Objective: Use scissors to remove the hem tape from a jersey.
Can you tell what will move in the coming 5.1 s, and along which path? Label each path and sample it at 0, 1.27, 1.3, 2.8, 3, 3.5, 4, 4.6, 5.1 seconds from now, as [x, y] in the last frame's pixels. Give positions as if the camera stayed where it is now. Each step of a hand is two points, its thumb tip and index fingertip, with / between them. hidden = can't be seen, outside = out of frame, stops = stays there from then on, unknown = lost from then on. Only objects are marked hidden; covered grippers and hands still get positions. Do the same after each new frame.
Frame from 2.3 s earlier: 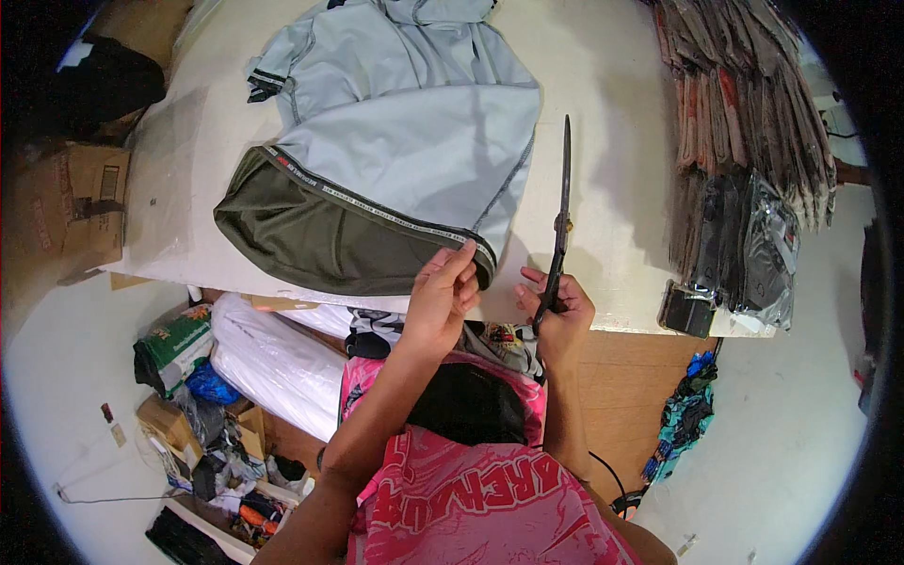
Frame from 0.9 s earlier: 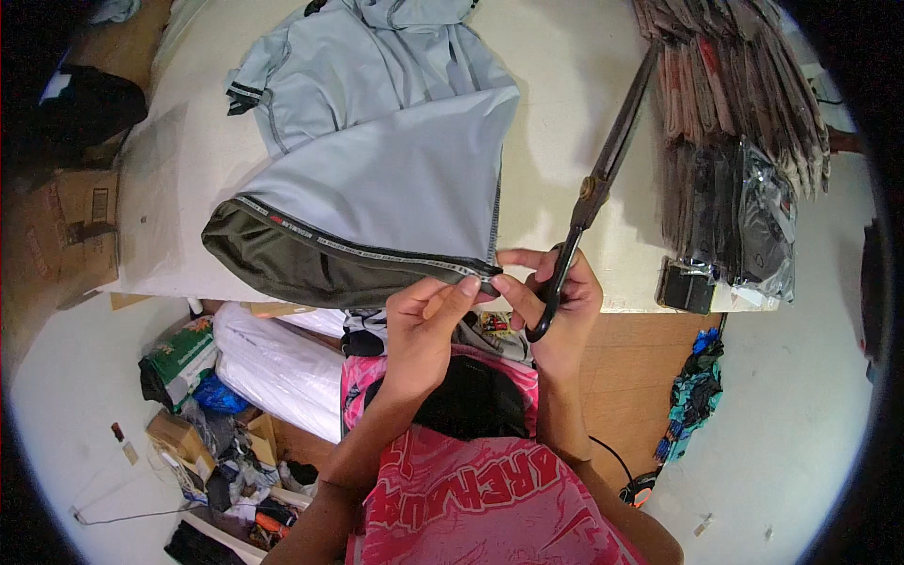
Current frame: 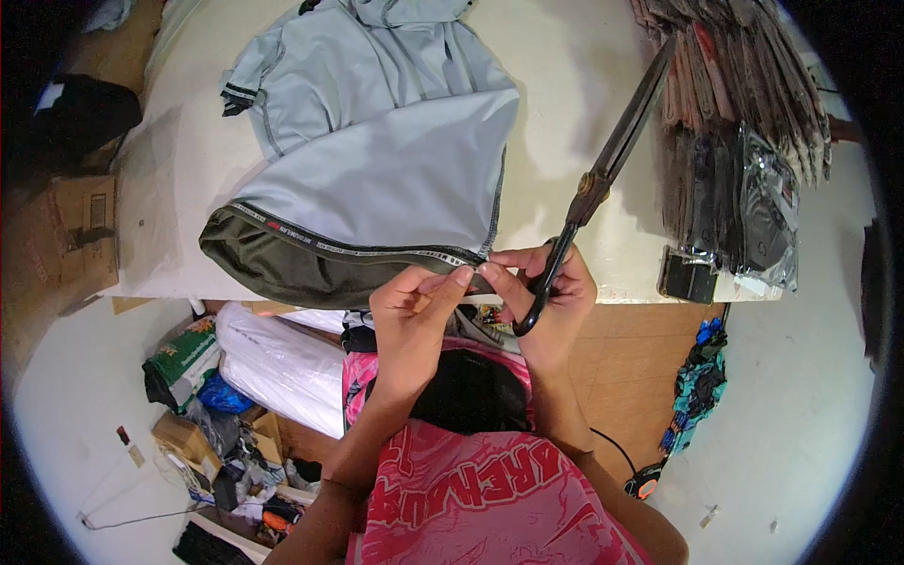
light gray and olive jersey: [373, 155] [350, 150] [350, 151] [360, 143] [355, 140] [359, 141] [377, 142] [377, 139] [361, 130]
large black-handled scissors: [590, 189] [532, 295] [532, 295] [562, 271] [566, 257] [600, 220] [629, 185] [631, 194] [564, 256]
left hand: [459, 273]/[459, 286] [399, 242]/[387, 218] [401, 242]/[388, 218] [419, 238]/[401, 242] [423, 240]/[405, 248] [443, 260]/[415, 265] [461, 268]/[436, 265] [457, 268]/[435, 263] [411, 243]/[390, 238]
right hand: [488, 269]/[523, 273] [511, 361]/[552, 341] [512, 359]/[553, 342] [521, 346]/[564, 333] [522, 334]/[560, 322] [536, 301]/[554, 296] [507, 277]/[551, 283] [512, 270]/[552, 280] [509, 340]/[553, 327]

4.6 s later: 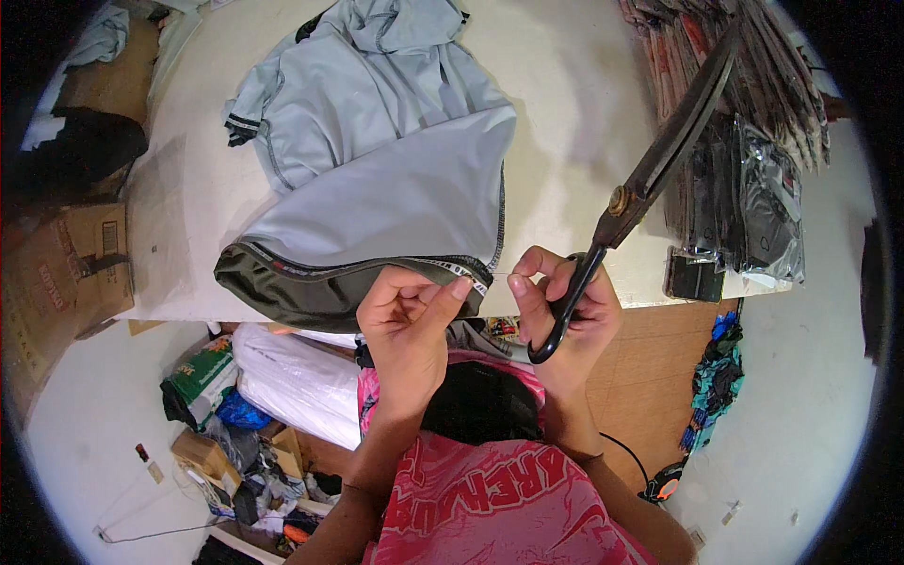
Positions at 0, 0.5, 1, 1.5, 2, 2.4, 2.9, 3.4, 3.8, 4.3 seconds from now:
light gray and olive jersey: [376, 165] [359, 159] [348, 158] [331, 166] [330, 165] [342, 165] [354, 152] [350, 150] [352, 152] [304, 159]
large black-handled scissors: [626, 203] [565, 267] [533, 290] [542, 279] [554, 270] [546, 254] [524, 153] [536, 157] [547, 164] [551, 208]
left hand: [459, 286]/[437, 282] [413, 265]/[393, 261] [391, 255]/[365, 242] [391, 248]/[364, 229] [389, 254]/[363, 236] [385, 253]/[359, 242] [400, 271]/[375, 254] [405, 272]/[382, 248] [401, 278]/[376, 255] [194, 298]/[186, 298]
right hand: [513, 285]/[551, 293] [515, 351]/[559, 337] [518, 350]/[560, 340] [536, 323]/[568, 325] [544, 319]/[575, 331] [519, 329]/[554, 329] [456, 260]/[490, 251] [475, 251]/[507, 246] [501, 246]/[520, 249] [524, 272]/[540, 283]

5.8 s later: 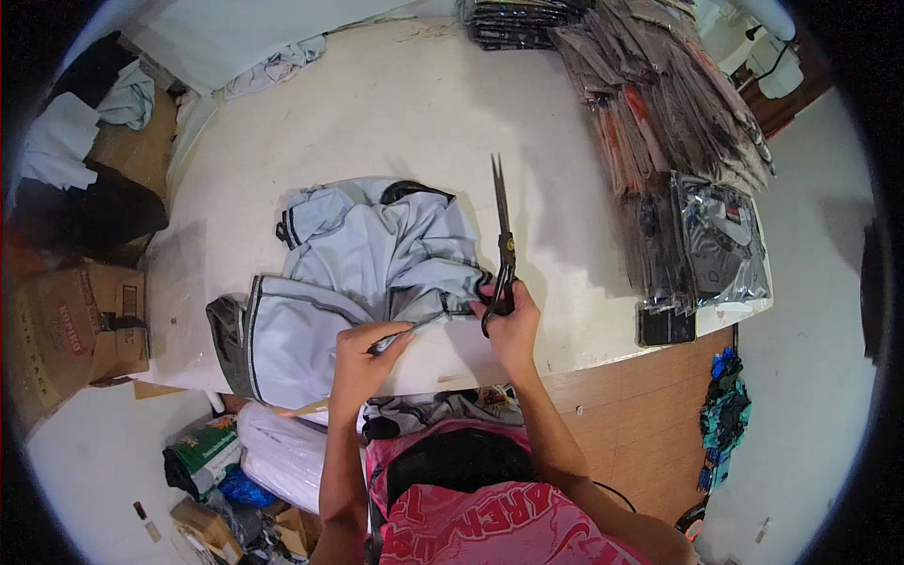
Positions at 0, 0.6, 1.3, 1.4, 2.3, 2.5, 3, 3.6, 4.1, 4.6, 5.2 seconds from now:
light gray and olive jersey: [360, 274] [376, 285] [364, 297] [367, 298] [365, 306] [366, 304] [366, 306] [368, 307] [369, 308] [361, 310] [346, 307]
large black-handled scissors: [504, 243] [584, 230] [561, 279] [568, 279] [581, 278] [581, 273] [585, 278] [576, 274] [568, 274] [588, 285] [517, 395]
left hand: [407, 335]/[404, 328] [305, 344]/[298, 300] [447, 320]/[453, 338] [447, 325]/[451, 344] [481, 373]/[479, 357] [482, 377]/[474, 358] [462, 364]/[458, 350] [463, 369]/[458, 364] [468, 372]/[464, 362] [428, 358]/[433, 347] [408, 332]/[409, 389]
right hand: [475, 303]/[490, 293] [523, 312]/[553, 301] [524, 355]/[545, 342] [528, 351]/[550, 343] [501, 361]/[536, 358] [503, 359]/[536, 356] [512, 356]/[545, 358] [508, 355]/[539, 355] [500, 357]/[529, 352] [551, 363]/[561, 366] [493, 486]/[514, 453]

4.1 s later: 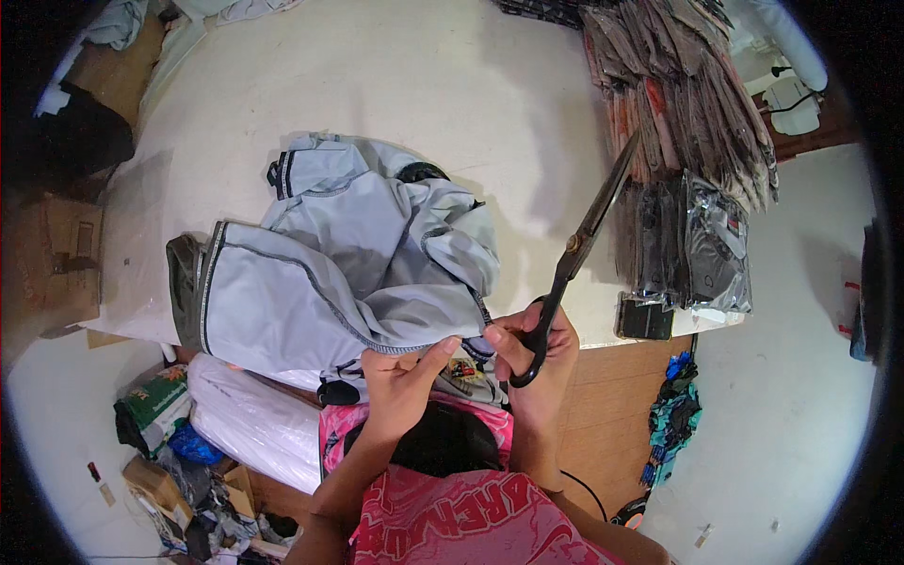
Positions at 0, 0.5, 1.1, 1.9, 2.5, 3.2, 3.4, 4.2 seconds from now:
light gray and olive jersey: [346, 257] [339, 257] [324, 252] [323, 257] [326, 255] [339, 258] [345, 255] [349, 254]
large black-handled scissors: [576, 249] [594, 263] [496, 370] [481, 372] [483, 379] [565, 328] [622, 263] [600, 242]
left hand: [451, 341]/[448, 329] [411, 321]/[419, 309] [394, 289]/[389, 356] [397, 305]/[407, 295] [406, 309]/[419, 303] [425, 325]/[418, 312] [442, 349]/[433, 332] [435, 342]/[424, 318]
right hand: [490, 329]/[522, 327] [548, 341]/[552, 346] [465, 467]/[487, 433] [454, 472]/[479, 441] [455, 472]/[476, 445] [499, 424]/[510, 411] [501, 352]/[540, 347] [503, 324]/[538, 325]

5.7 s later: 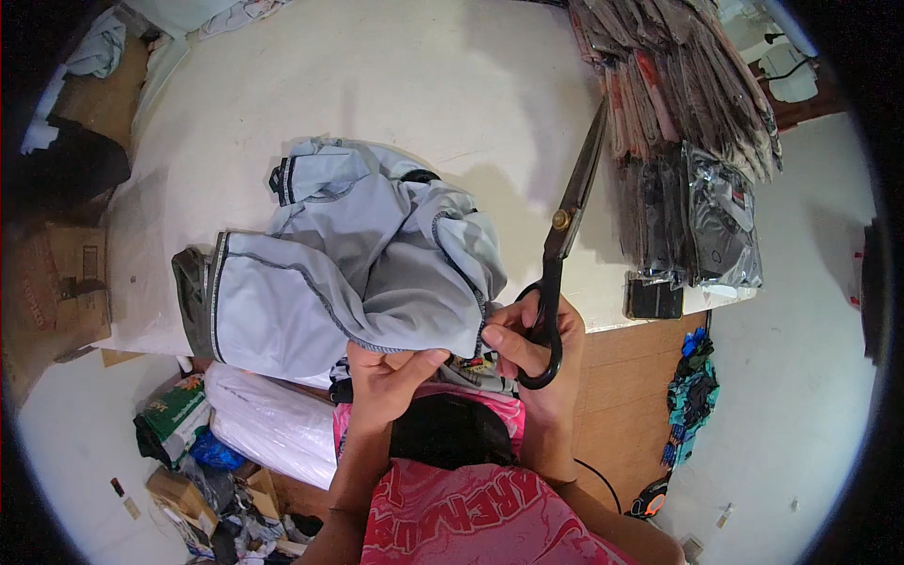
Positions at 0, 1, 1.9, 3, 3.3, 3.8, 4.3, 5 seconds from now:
light gray and olive jersey: [349, 263] [325, 256] [327, 263] [323, 259] [323, 259] [322, 261] [326, 272] [321, 273]
large black-handled scissors: [562, 226] [498, 396] [489, 383] [478, 386] [482, 385] [542, 352] [606, 278] [618, 262]
left hand: [444, 349]/[435, 327] [405, 307]/[391, 290] [431, 333]/[408, 302] [405, 326]/[388, 294] [401, 326]/[384, 293] [396, 320]/[384, 287] [443, 325]/[432, 316] [444, 323]/[440, 322]
right hand: [487, 330]/[531, 323] [493, 497]/[510, 462] [481, 480]/[493, 454] [465, 482]/[481, 460] [473, 482]/[484, 458] [502, 448]/[516, 423] [466, 365]/[518, 354] [513, 341]/[549, 327]

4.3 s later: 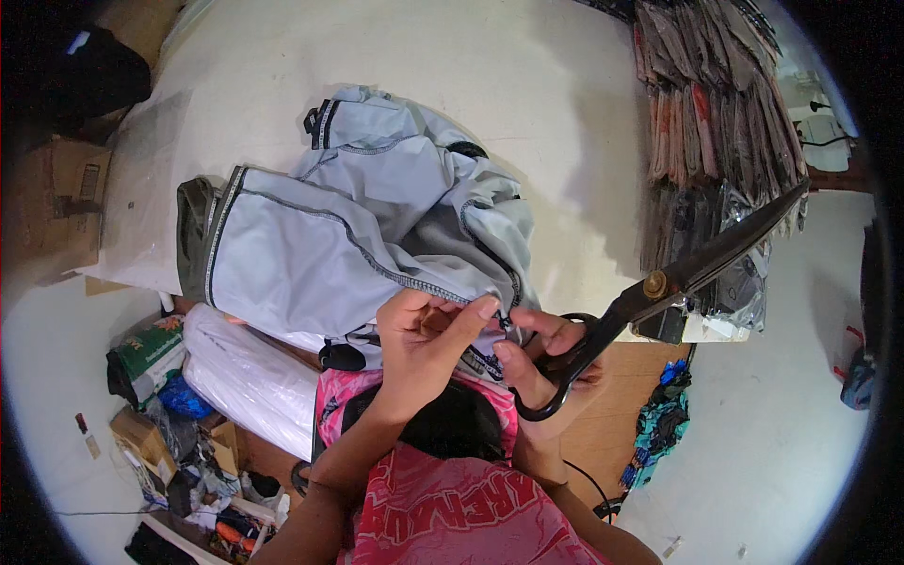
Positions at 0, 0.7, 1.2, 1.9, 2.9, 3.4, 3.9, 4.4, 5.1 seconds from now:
light gray and olive jersey: [364, 223] [355, 225] [358, 225] [358, 225] [353, 208] [356, 211] [357, 213] [365, 217] [385, 213]
large black-handled scissors: [651, 290] [664, 277] [654, 254] [652, 255] [520, 346] [514, 345] [514, 343] [592, 275] [554, 222]
left hand: [481, 305]/[472, 293] [479, 303]/[475, 301] [483, 300]/[462, 325] [473, 298]/[463, 302] [458, 258]/[433, 238] [467, 256]/[432, 231] [465, 262]/[434, 230] [480, 274]/[464, 262] [497, 303]/[478, 287]
right hand: [498, 350]/[551, 348] [550, 334]/[582, 326] [549, 323]/[581, 315] [557, 320]/[581, 319] [471, 415]/[518, 400] [469, 413]/[519, 409] [470, 407]/[513, 410] [505, 353]/[534, 333] [510, 332]/[520, 306]

